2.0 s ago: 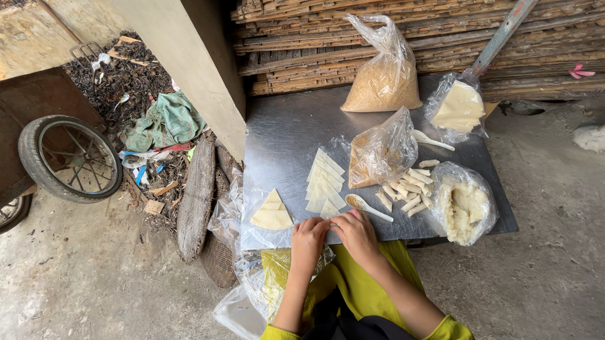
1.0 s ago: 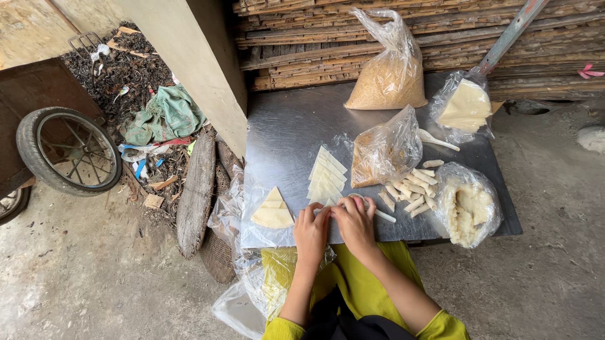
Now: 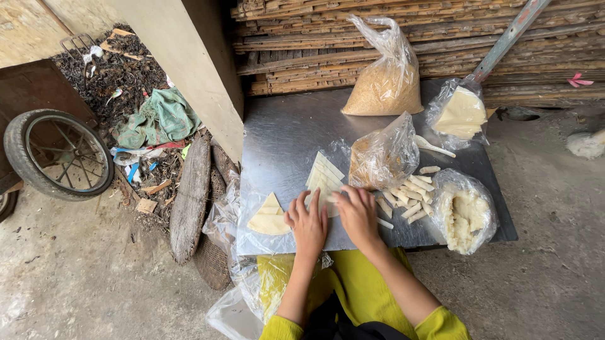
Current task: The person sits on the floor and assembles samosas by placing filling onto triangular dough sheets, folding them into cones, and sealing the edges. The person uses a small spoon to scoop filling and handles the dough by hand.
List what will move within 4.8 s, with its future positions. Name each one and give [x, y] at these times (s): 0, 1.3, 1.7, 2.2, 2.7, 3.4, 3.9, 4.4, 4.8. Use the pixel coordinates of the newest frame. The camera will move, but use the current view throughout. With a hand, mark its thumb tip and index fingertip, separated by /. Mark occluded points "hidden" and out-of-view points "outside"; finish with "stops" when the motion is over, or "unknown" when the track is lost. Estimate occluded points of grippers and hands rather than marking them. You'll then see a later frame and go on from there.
white plastic soup spoon: [381, 221] [411, 152] [386, 167] [418, 158] [345, 228] [363, 211] stops
left hand: [326, 209]/[319, 192] [332, 231]/[330, 226] [335, 240]/[335, 235] [325, 245]/[326, 237] [326, 244]/[327, 238] [327, 242]/[328, 231] [326, 242]/[327, 234] [324, 231]/[323, 225] [322, 230]/[320, 224]
right hand: [337, 204]/[335, 192] [420, 152]/[414, 148] [389, 166]/[385, 166] [441, 163]/[431, 159] [360, 229]/[353, 219] [361, 224]/[368, 212] [336, 240]/[334, 225] [331, 226]/[329, 221] [330, 228]/[326, 223]

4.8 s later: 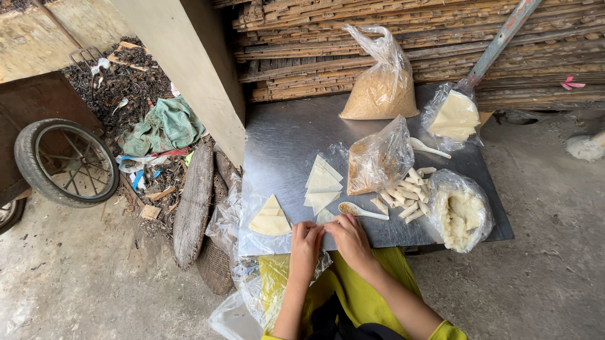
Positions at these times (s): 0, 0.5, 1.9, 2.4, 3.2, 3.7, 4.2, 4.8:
white plastic soup spoon: [359, 211] [359, 211] [359, 211] [359, 211] [359, 211] [359, 211] [360, 210] [402, 160]
triangular dough sheet: [325, 220] [325, 219] [325, 217] [323, 212] [317, 208] [429, 175] hidden hidden
triangular dough sheet: hidden hidden [324, 185] [324, 185] [324, 185] [323, 186] [329, 187] [339, 234]
left hand: [322, 232]/[320, 226] [322, 229]/[321, 223] [320, 179]/[317, 167] [319, 217]/[318, 213] [315, 215]/[313, 204] [320, 202]/[316, 189] [324, 191]/[325, 186] [334, 241]/[333, 231]
right hand: [330, 229]/[326, 224] [328, 228]/[326, 220] [330, 227]/[327, 219] [326, 217]/[326, 213] [322, 213]/[322, 196] [432, 180]/[436, 177] [371, 215]/[375, 211] [417, 166]/[412, 156]

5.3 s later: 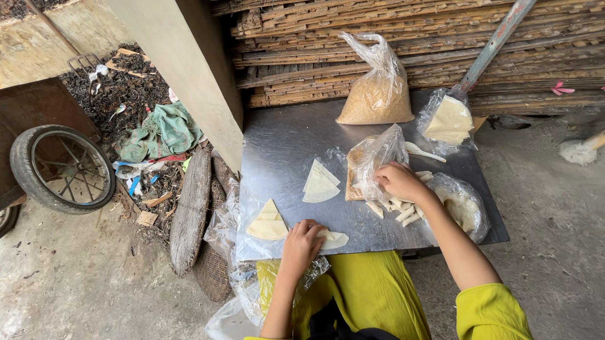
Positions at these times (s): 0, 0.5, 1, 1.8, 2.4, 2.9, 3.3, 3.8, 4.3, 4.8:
white plastic soup spoon: [376, 177] [390, 167] [368, 214] [339, 223] [338, 224] [325, 232] [349, 217] [345, 218] [350, 220] [350, 220]
triangular dough sheet: [332, 239] [332, 235] [329, 232] [320, 228] [320, 228] [320, 228] [320, 228] [319, 230] [318, 228] [315, 223]
left hand: [322, 239]/[323, 230] [324, 230]/[323, 227] [322, 224]/[320, 222] [314, 246]/[314, 240] [308, 246]/[306, 244] [310, 250]/[308, 246] [309, 247]/[309, 238] [314, 248]/[314, 234] [314, 249]/[314, 240] [310, 236]/[310, 232]
right hand: [381, 179]/[377, 179] [406, 166]/[397, 167] [385, 213]/[376, 211] [359, 225]/[352, 221] [358, 228]/[351, 223] [346, 243]/[337, 233] [364, 226]/[364, 219] [338, 244]/[336, 235] [331, 241]/[329, 234] [320, 239]/[319, 230]

